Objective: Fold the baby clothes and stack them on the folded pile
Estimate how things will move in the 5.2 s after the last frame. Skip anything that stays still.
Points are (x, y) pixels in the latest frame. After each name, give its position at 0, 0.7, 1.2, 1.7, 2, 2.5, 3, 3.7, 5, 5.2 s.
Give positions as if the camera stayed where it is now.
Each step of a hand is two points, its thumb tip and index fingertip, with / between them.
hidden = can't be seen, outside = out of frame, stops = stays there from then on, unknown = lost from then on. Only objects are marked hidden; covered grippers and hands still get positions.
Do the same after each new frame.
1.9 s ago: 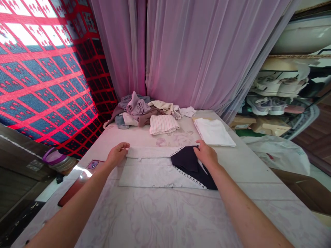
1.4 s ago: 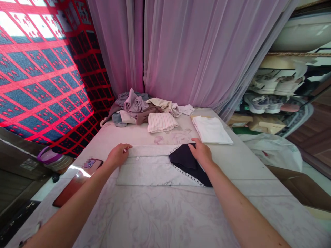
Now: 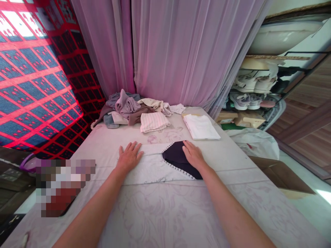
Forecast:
left hand: (141, 151)/(141, 144) (167, 161)/(170, 159) (169, 157)/(170, 157) (165, 156)/(167, 155) (166, 157)/(168, 156) (166, 159)/(167, 160) (170, 163)/(170, 165) (139, 156)/(142, 153) (137, 157)/(136, 149) (137, 157)/(137, 150)
right hand: (184, 146)/(183, 141) (187, 160)/(186, 156) (188, 156)/(185, 153) (187, 160)/(181, 153) (180, 165)/(177, 157) (178, 163)/(176, 165) (179, 153)/(178, 145) (163, 162)/(162, 153) (159, 151)/(156, 146) (154, 157)/(153, 149)

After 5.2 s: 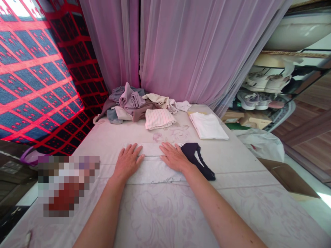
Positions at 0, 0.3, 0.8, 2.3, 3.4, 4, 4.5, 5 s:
left hand: (143, 155)/(142, 147) (140, 154)/(141, 147) (138, 154)/(139, 146) (146, 157)/(146, 148) (147, 157)/(148, 152) (147, 155)/(148, 156) (142, 154)/(138, 146) (133, 157)/(133, 156)
right hand: (160, 156)/(159, 147) (150, 153)/(150, 143) (142, 154)/(143, 144) (184, 155)/(181, 151) (190, 145)/(194, 141) (191, 146)/(193, 141) (191, 148)/(194, 141) (168, 158)/(166, 155)

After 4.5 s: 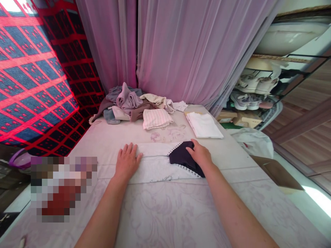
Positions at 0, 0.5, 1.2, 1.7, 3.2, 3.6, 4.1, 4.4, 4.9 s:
left hand: (141, 154)/(136, 146) (132, 157)/(132, 156) (141, 155)/(139, 146) (141, 154)/(138, 146) (141, 154)/(138, 145) (141, 154)/(137, 145) (141, 154)/(137, 145) (141, 154)/(137, 145) (142, 158)/(139, 148)
right hand: (188, 147)/(192, 140) (167, 157)/(165, 154) (164, 150)/(162, 144) (182, 148)/(183, 141) (197, 143)/(192, 139) (195, 139)/(190, 139) (183, 144)/(183, 136) (182, 147)/(184, 139) (174, 164)/(175, 151)

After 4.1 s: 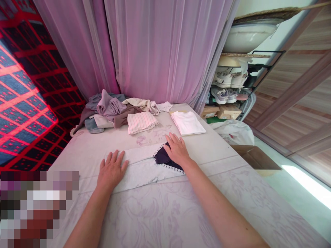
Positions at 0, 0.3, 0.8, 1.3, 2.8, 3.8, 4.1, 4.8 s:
left hand: (126, 161)/(123, 152) (126, 161)/(123, 152) (127, 165)/(124, 155) (117, 181)/(106, 171) (105, 181)/(104, 177) (104, 179)/(105, 169) (141, 195)/(139, 176) (127, 193)/(128, 176)
right hand: (167, 144)/(167, 137) (166, 147)/(169, 140) (159, 166)/(160, 153) (164, 173)/(162, 160) (172, 173)/(168, 166) (163, 181)/(158, 173) (148, 196)/(143, 181) (133, 207)/(132, 185)

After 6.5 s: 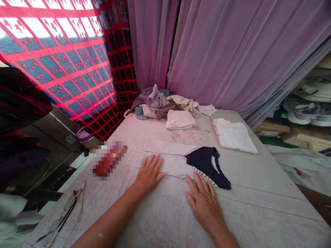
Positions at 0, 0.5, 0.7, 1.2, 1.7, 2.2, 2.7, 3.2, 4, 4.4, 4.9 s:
white baby shirt with navy sleeves and collar: (180, 161) (180, 161) (180, 161) (179, 160) (179, 160) (180, 161) (186, 164) (188, 155) (202, 162) (201, 161) (199, 161)
left hand: (165, 174)/(163, 159) (147, 155)/(148, 151) (144, 148)/(140, 149) (147, 149)/(142, 151) (148, 150)/(143, 151) (150, 149)/(146, 149) (169, 149)/(168, 149) (163, 154)/(163, 149) (190, 182)/(189, 165) (195, 170)/(193, 158) (194, 172)/(194, 156)
right hand: (187, 191)/(186, 176) (187, 191)/(186, 176) (187, 191)/(186, 176) (195, 189)/(192, 178) (200, 187)/(197, 178) (189, 178)/(185, 170) (166, 146)/(162, 145) (192, 150)/(190, 147) (217, 159)/(214, 153) (216, 162)/(219, 152) (201, 156)/(197, 147)

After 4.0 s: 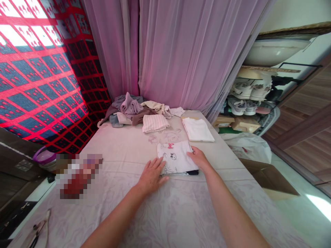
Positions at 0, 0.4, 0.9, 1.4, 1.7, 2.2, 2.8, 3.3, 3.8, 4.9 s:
white baby shirt with navy sleeves and collar: (176, 158) (176, 158) (173, 158) (176, 160) (176, 160) (172, 139) (162, 158) stops
left hand: (167, 178)/(166, 163) (170, 166)/(168, 156) (171, 168)/(170, 154) (163, 153)/(163, 148) (161, 148)/(157, 146) (162, 131)/(158, 132) (145, 168)/(148, 168) (164, 167)/(162, 155) (164, 172)/(167, 158) (161, 171)/(171, 162)
right hand: (187, 152)/(186, 148) (188, 155)/(189, 147) (175, 153)/(171, 146) (183, 146)/(178, 141) (185, 147)/(181, 144) (189, 132)/(185, 130) (184, 166)/(179, 164) (172, 160)/(175, 164) (179, 158)/(178, 158) (184, 168)/(178, 168)

